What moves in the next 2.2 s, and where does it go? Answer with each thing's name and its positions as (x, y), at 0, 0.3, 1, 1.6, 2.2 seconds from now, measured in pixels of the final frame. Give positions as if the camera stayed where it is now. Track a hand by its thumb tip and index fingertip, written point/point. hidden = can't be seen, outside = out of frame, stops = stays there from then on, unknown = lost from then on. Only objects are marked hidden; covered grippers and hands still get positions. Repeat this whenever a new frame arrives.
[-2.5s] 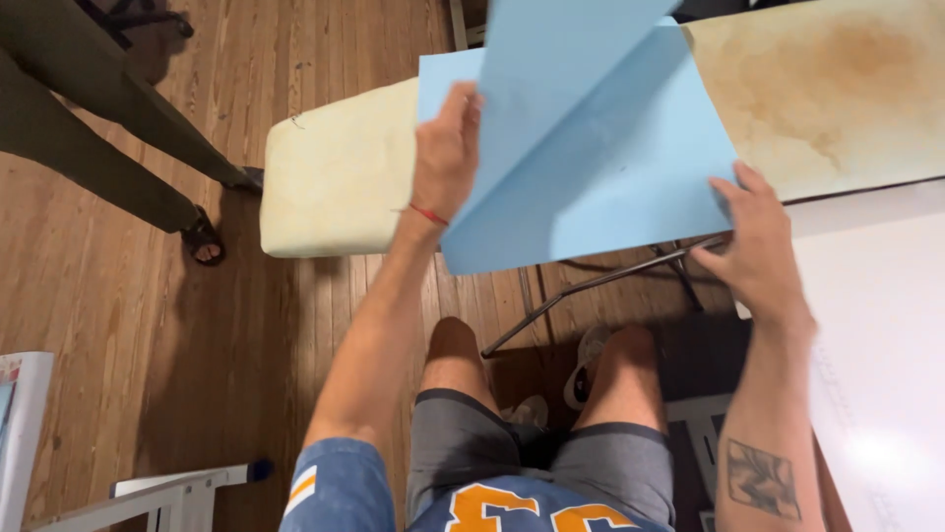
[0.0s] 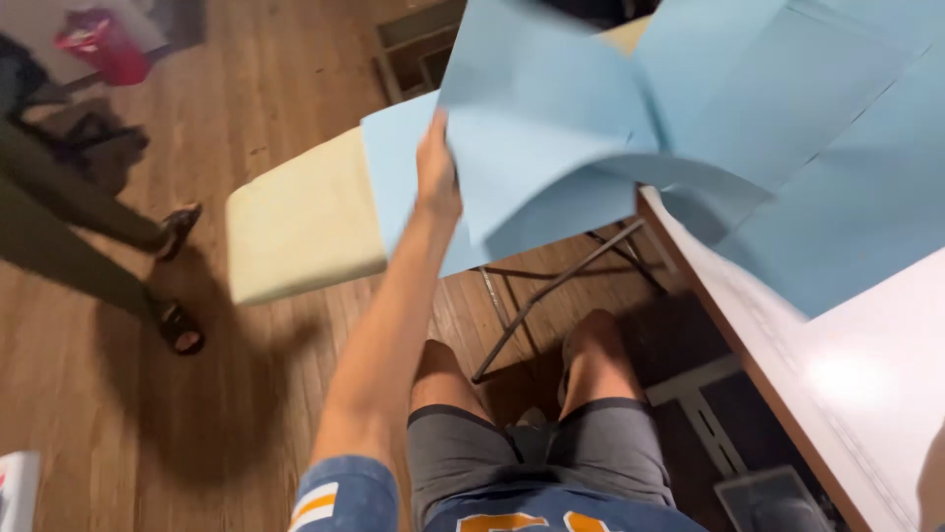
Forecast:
light blue fabric panels with pockets: (694, 148) (707, 233) (841, 289) (836, 316) (820, 343)
left hand: (445, 101)/(448, 102) (553, 261)/(508, 243) (716, 296)/(671, 264) (725, 350)/(714, 354) (737, 375)/(706, 348)

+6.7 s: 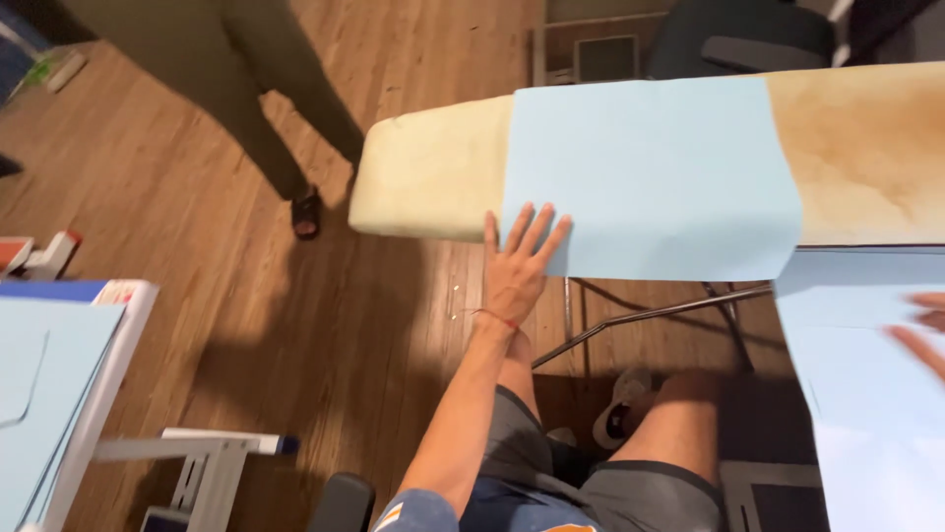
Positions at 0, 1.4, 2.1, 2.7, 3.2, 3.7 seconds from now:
light blue fabric panel with pocket: (650, 177) (658, 178) (657, 181) (643, 222) (682, 309) (866, 455)
left hand: (533, 254)/(568, 221) (534, 253)/(552, 235) (534, 254)/(552, 232) (490, 246)/(500, 229) (498, 174)/(496, 164) (860, 212)/(853, 202)
right hand: (855, 332)/(875, 298) (734, 270)/(698, 222) (723, 270)/(687, 221) (831, 277)/(839, 254) (811, 347)/(808, 323) outside

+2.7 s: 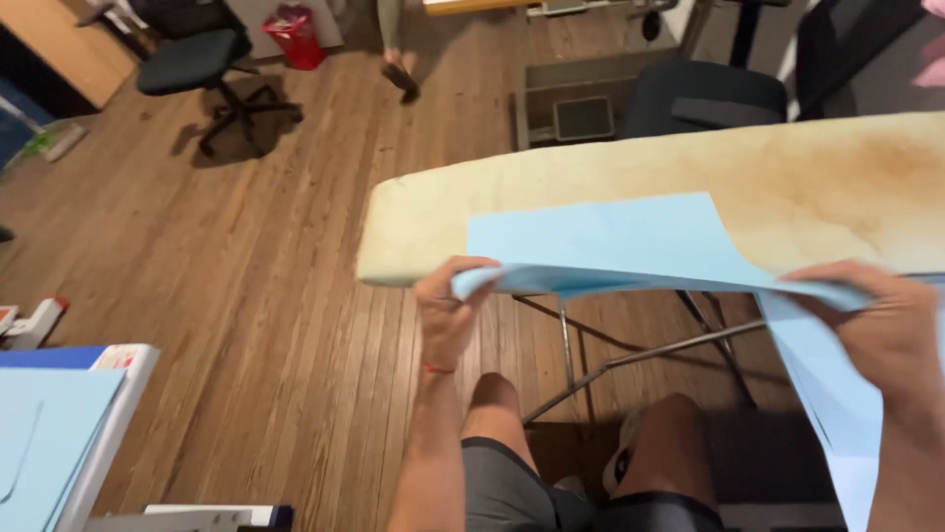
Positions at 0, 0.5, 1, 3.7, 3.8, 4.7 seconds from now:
light blue fabric panel with pocket: (620, 259) (657, 337) (824, 465) (935, 472) outside (935, 481)
left hand: (484, 286)/(493, 270) (489, 221)/(486, 212) (806, 243)/(800, 235) (740, 455)/(811, 382) (767, 444)/(811, 380) (783, 449)/(769, 400)
right hand: (791, 302)/(795, 281) (783, 366)/(778, 345) outside unknown

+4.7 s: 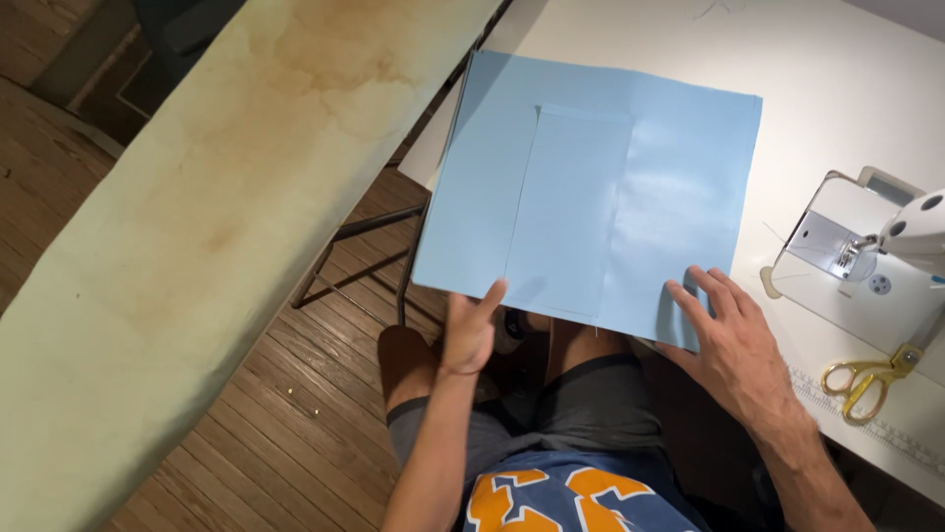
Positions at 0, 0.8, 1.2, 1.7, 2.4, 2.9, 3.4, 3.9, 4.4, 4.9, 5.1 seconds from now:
light blue fabric panel with pocket: (591, 199) (581, 259) (441, 227) (191, 259) (158, 292) (152, 335) stops
left hand: (503, 285)/(475, 243) (470, 291)/(454, 343) (293, 380)/(326, 397) (130, 464)/(143, 437) (144, 504)/(164, 501) (166, 530)/(164, 503) outside outside outside outside outside
right hand: (665, 347)/(672, 285) (695, 370)/(645, 337) (531, 282)/(558, 242) (224, 177)/(205, 116) (179, 203)/(188, 164) (259, 189)/(250, 166) (343, 376)/(341, 378) outside outside outside outside

